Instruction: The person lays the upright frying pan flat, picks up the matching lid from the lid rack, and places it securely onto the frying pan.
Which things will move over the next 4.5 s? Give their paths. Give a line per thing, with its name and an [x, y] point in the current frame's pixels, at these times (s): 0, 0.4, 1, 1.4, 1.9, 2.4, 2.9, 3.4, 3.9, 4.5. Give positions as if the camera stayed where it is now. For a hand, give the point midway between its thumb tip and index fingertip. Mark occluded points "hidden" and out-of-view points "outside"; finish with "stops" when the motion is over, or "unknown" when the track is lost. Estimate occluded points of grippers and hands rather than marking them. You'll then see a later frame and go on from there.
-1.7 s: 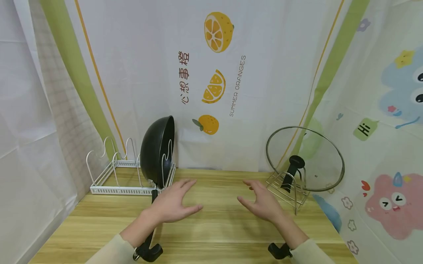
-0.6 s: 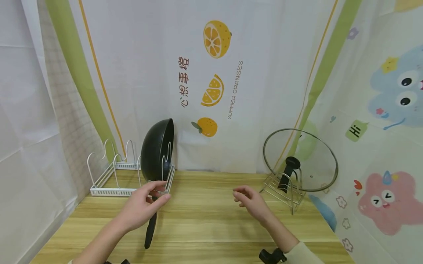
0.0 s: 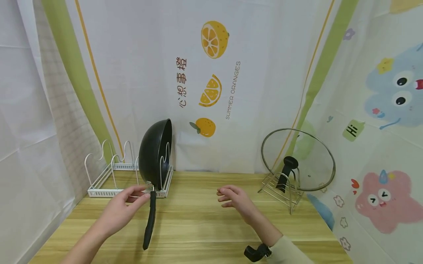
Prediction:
left hand: [145, 192] [141, 196] [144, 207] [148, 215] [154, 222] [157, 227] [158, 229] [159, 229] [155, 226] [156, 225]
right hand: [216, 191] [206, 190] [192, 191] [181, 193] [172, 195] [159, 196] [151, 196] [143, 195] [139, 195] [141, 192]

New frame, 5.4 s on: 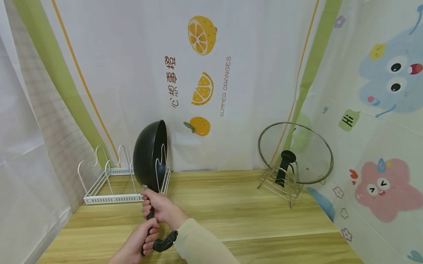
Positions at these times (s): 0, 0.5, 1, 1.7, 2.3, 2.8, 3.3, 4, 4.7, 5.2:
black frying pan: [150, 159] [150, 159] [150, 159] [151, 158] [151, 158] [150, 155] [149, 152] [148, 148] [145, 143] [141, 140]
right hand: [140, 198] [140, 198] [140, 198] [140, 198] [140, 197] [138, 196] [137, 194] [134, 192] [132, 189] [129, 189]

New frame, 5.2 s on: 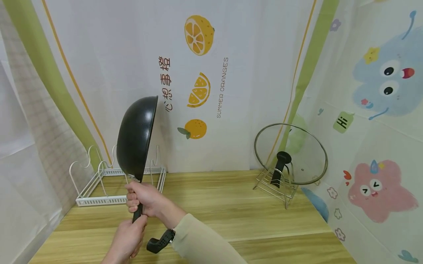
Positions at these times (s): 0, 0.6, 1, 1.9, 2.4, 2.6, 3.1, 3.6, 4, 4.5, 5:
black frying pan: [136, 141] [133, 138] [133, 135] [133, 131] [136, 130] [138, 129] [140, 128] [142, 128] [147, 129] [155, 129] [161, 131]
left hand: [140, 227] [138, 227] [138, 225] [140, 224] [141, 225] [142, 224] [144, 224] [145, 224] stops
right hand: [124, 191] [121, 190] [121, 189] [122, 186] [124, 186] [124, 186] [127, 186] [131, 185] [134, 184] [140, 181] [145, 180]

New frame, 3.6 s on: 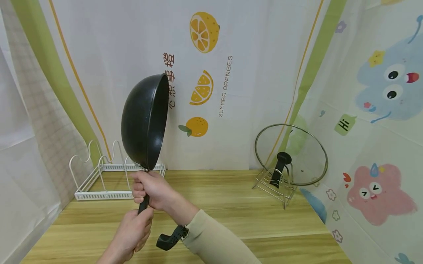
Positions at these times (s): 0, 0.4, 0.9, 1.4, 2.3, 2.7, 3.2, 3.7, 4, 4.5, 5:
black frying pan: [145, 125] [149, 125] [157, 126] [164, 128] [177, 132] [181, 134] [187, 138] [190, 140] [193, 141] [196, 144] [200, 147]
left hand: [145, 220] [146, 221] [148, 221] [149, 221] [151, 220] [150, 219] [151, 216] [152, 215] [154, 214] [157, 214] [160, 214]
right hand: [132, 181] [135, 180] [141, 178] [146, 177] [155, 176] [156, 176] [160, 176] [164, 175] [167, 175] [169, 176] [172, 177]

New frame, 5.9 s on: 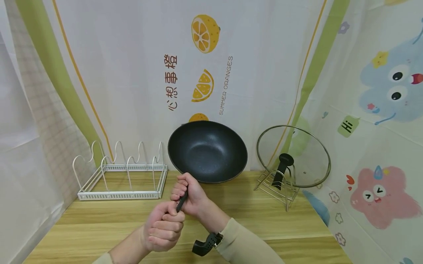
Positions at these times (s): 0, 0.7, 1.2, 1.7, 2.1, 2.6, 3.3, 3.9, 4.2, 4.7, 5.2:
black frying pan: [208, 153] [209, 159] [212, 164] [212, 168] [213, 169] [213, 172] [214, 175] [214, 177] stops
left hand: [167, 217] [172, 222] [176, 226] [177, 229] [178, 230] [182, 230] stops
right hand: [179, 181] [183, 187] [186, 192] [187, 196] [188, 197] [190, 199] [191, 201] stops

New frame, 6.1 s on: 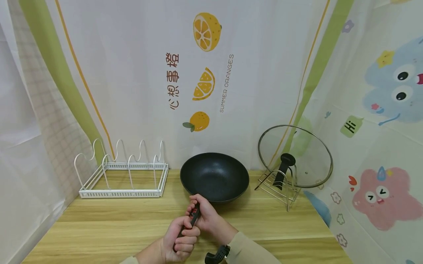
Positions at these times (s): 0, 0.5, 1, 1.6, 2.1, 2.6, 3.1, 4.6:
left hand: [183, 232] [184, 232] [193, 226] [179, 220] [174, 209] [184, 207] [191, 217] [190, 220]
right hand: [190, 201] [189, 201] [188, 202] [210, 210] [241, 198] [249, 180] [245, 175] [244, 173]

